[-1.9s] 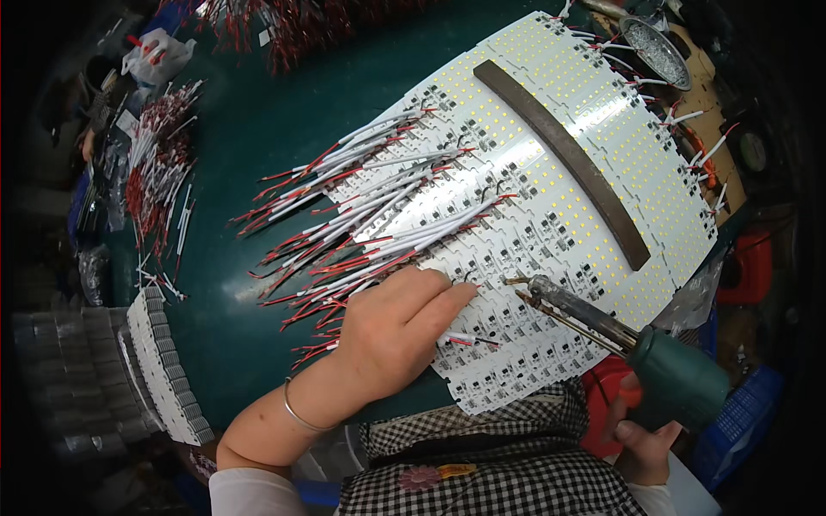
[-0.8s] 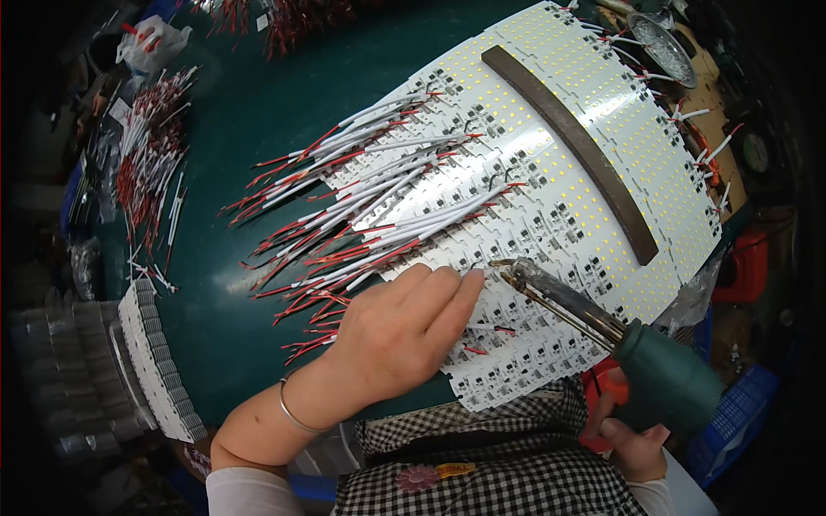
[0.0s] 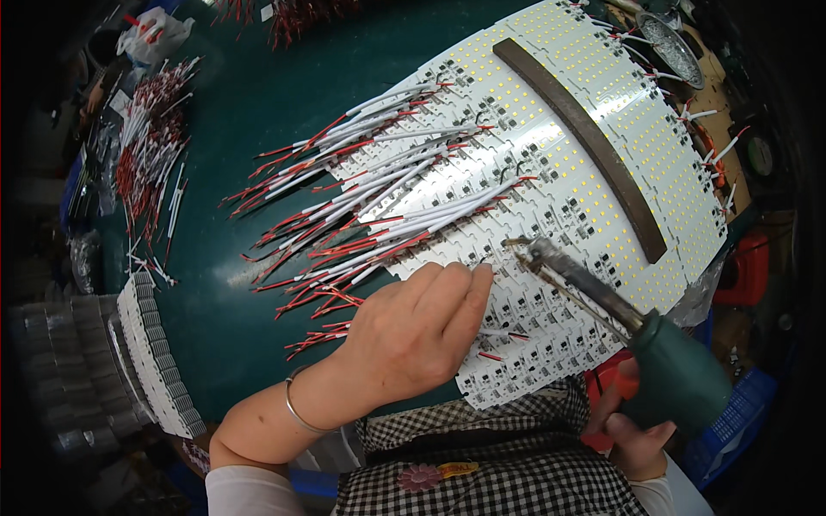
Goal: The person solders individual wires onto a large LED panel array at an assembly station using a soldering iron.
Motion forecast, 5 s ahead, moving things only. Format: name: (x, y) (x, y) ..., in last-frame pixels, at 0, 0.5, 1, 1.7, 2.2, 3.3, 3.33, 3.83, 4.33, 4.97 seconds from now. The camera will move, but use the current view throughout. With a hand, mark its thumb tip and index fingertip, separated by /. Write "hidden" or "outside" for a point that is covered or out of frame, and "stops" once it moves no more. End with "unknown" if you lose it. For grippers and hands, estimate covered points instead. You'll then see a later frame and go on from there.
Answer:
green soldering gun: (652, 343) (643, 342) (698, 322) (673, 337) (668, 336) (656, 336) (664, 333) (678, 353) (656, 357) (674, 352)
small bunch of white-sleeved wires: (472, 335) (473, 335) (450, 322) (463, 308) (470, 327) (472, 333) (472, 333) (471, 327) (470, 313) (478, 325)
left hand: (448, 311)/(484, 273) (446, 312)/(482, 272) (428, 303)/(466, 268) (445, 290)/(490, 256) (451, 296)/(487, 266) (450, 304)/(492, 265) (451, 303)/(493, 264) (448, 298)/(487, 261) (444, 299)/(494, 271) (469, 301)/(492, 271)
right hand: (604, 422)/(619, 364) (606, 418)/(625, 356) (657, 401)/(670, 335) (639, 413)/(665, 343) (632, 412)/(656, 345) (614, 411)/(639, 346) (624, 407)/(645, 343) (640, 420)/(665, 357) (623, 423)/(642, 363) (631, 417)/(649, 365)

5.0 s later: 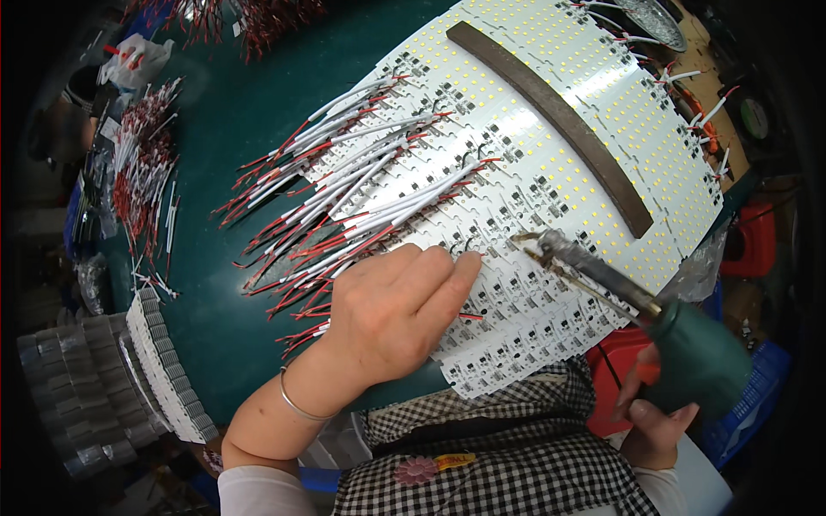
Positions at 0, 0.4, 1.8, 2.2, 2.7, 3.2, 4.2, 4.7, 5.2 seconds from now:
green soldering gun: (674, 332) (745, 328) (674, 314) (658, 314) (644, 315) (672, 313) (643, 344) (664, 333) (715, 304)
small bunch of white-sleeved wires: (457, 315) (445, 317) (454, 251) (451, 244) (457, 243) (456, 243) (465, 248) (464, 249) (457, 244)
left hand: (446, 290)/(466, 259) (436, 286)/(461, 256) (446, 278)/(477, 247) (438, 273)/(474, 239) (435, 271)/(478, 241) (435, 272)/(475, 239) (439, 273)/(486, 250) (440, 275)/(486, 252) (446, 279)/(478, 254)
right hand: (630, 403)/(648, 346) (677, 415)/(697, 347) (642, 394)/(664, 325) (629, 391)/(651, 321) (620, 383)/(637, 341) (641, 389)/(665, 321) (616, 414)/(636, 353) (628, 411)/(652, 349) (675, 383)/(694, 310)

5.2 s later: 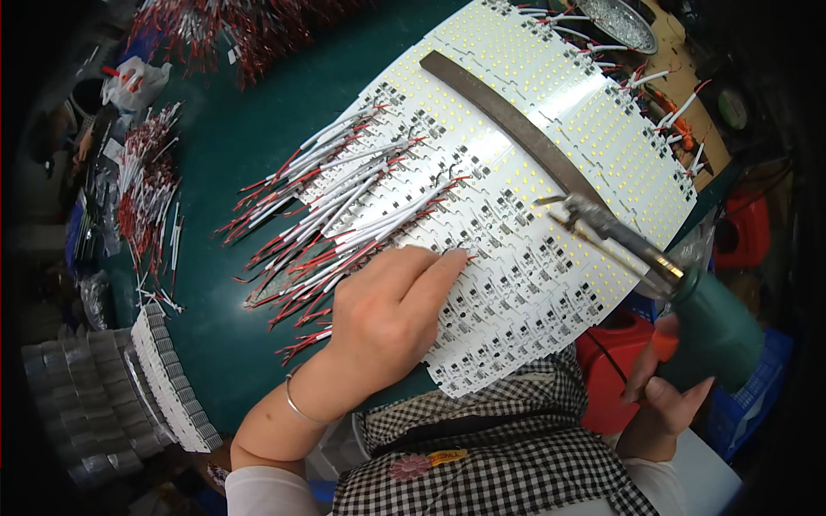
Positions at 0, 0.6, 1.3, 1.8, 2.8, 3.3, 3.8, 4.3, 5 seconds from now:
green soldering gun: (694, 299) (740, 79) (738, 163) (718, 166) (701, 219) (687, 272) (668, 316) (657, 315) (644, 315)
small bunch of white-sleeved wires: (443, 254) (382, 289) (385, 298) (385, 298) (385, 298) (385, 298) hidden hidden hidden
thick bunch of white-sleeved wires: hidden hidden (182, 227) (180, 206) (172, 303) (272, 300) (455, 295) (463, 304) (466, 301)
left hand: (431, 286)/(457, 262) (341, 318)/(340, 311) (195, 235)/(167, 225) (193, 213)/(178, 214) (167, 282)/(164, 265) (277, 282)/(274, 253) (430, 287)/(469, 243) (443, 280)/(468, 246) (441, 277)/(467, 241)
right hand: (656, 378)/(675, 307) (725, 118)/(723, 103) (722, 243)/(728, 201) (696, 254)/(704, 203) (666, 311)/(679, 248) (654, 361)/(677, 279) (638, 389)/(667, 316) (628, 389)/(652, 321) (621, 389)/(640, 322)

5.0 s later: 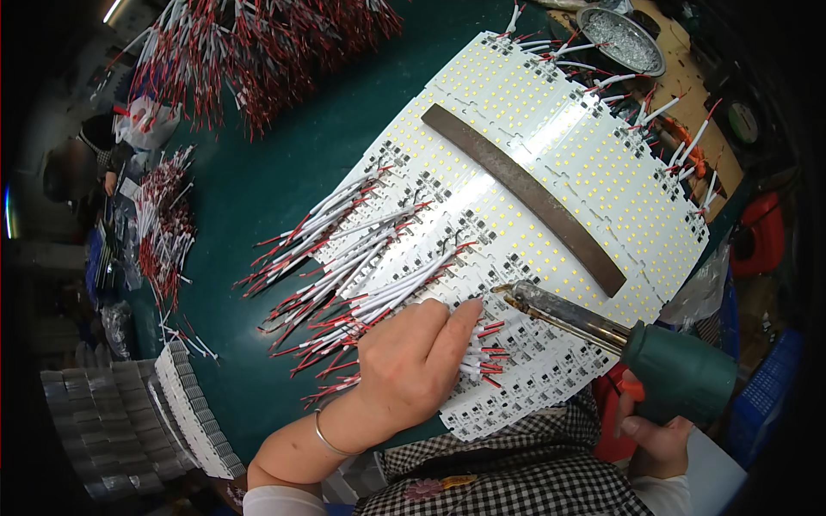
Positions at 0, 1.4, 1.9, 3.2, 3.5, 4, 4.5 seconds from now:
green soldering gun: (649, 353) (666, 356) (642, 373) (692, 354) (670, 353) (663, 351) (649, 346)
thick bunch of white-sleeved wires: (470, 357) (463, 358) (455, 359) (429, 364) (461, 348) (465, 354) (466, 354)
left hand: (447, 334)/(470, 302) (443, 339)/(471, 301) (443, 340)/(478, 308) (441, 333)/(448, 283) (438, 323)/(477, 288) stops
right hand: (624, 426)/(645, 360) (635, 428)/(657, 360) (617, 439)/(633, 382) (652, 430)/(670, 362) (640, 424)/(662, 360) (633, 424)/(651, 358) (620, 422)/(635, 358)

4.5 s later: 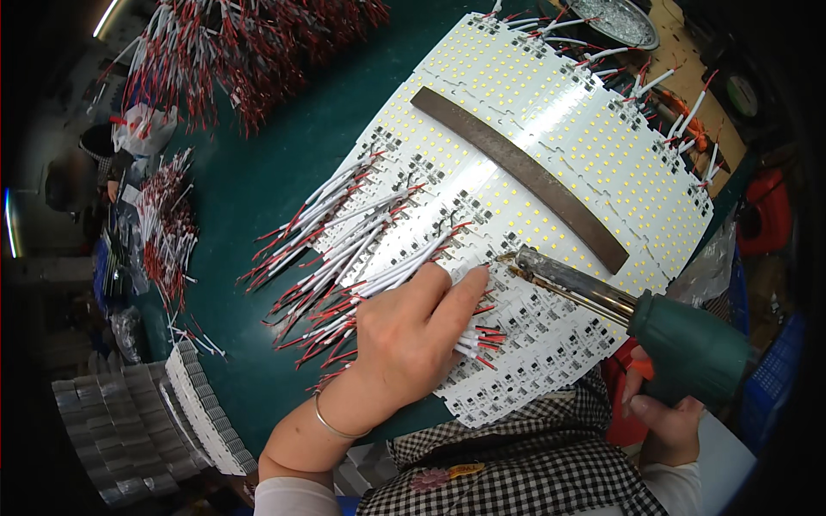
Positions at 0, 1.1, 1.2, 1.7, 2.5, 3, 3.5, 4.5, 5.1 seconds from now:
green soldering gun: (658, 326) (672, 323) (675, 329) (641, 329) (666, 315) (677, 323) (662, 342) (696, 329) (693, 320)
thick bunch of white-sleeved wires: (467, 339) (463, 335) (452, 333) (460, 347) (464, 344) (447, 326) (460, 346) (464, 351) (474, 318)
left hand: (450, 308)/(476, 271) (450, 316)/(480, 269) (448, 318)/(481, 271) (445, 327)/(482, 271) (448, 327)/(482, 272) (452, 310)/(478, 270) (454, 321)/(488, 279) (461, 317)/(482, 276) (458, 296)/(483, 265)
right hand: (631, 407)/(644, 339) (641, 404)/(653, 335) (644, 406)/(656, 340) (615, 403)/(633, 355) (639, 399)/(645, 331) (647, 404)/(655, 337) (631, 421)/(648, 359) (662, 412)/(671, 346) (662, 405)/(673, 331)

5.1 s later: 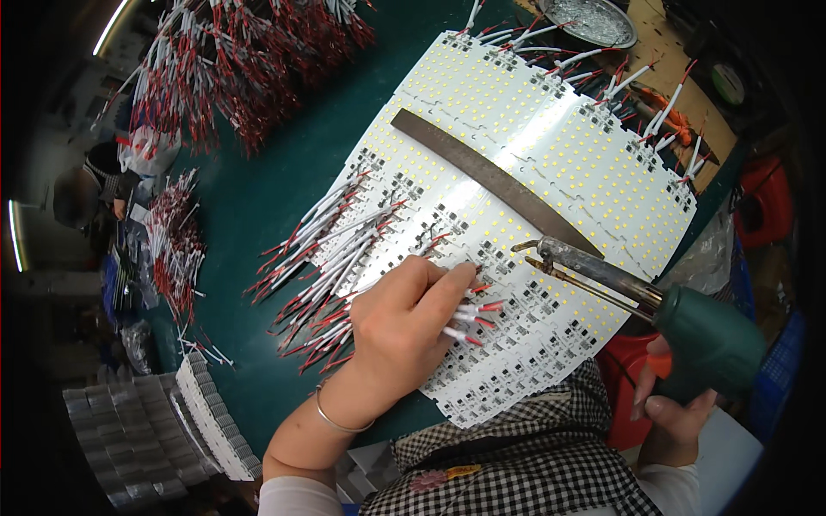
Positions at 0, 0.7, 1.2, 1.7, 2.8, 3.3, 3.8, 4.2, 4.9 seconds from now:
green soldering gun: (680, 317) (670, 314) (657, 316) (646, 316) (649, 314) (669, 309) (674, 333) (665, 340) (648, 344)
thick bunch of white-sleeved wires: (460, 321) (471, 334) (471, 333) (473, 338) hidden (476, 332) (477, 342) (480, 346) (473, 336)
right hand: (649, 402)/(662, 329) (640, 400)/(653, 328) (630, 399)/(641, 335) (625, 394)/(639, 333) (628, 398)/(643, 323) (639, 397)/(648, 325) (644, 411)/(655, 347) (638, 416)/(655, 350) (623, 418)/(639, 354)

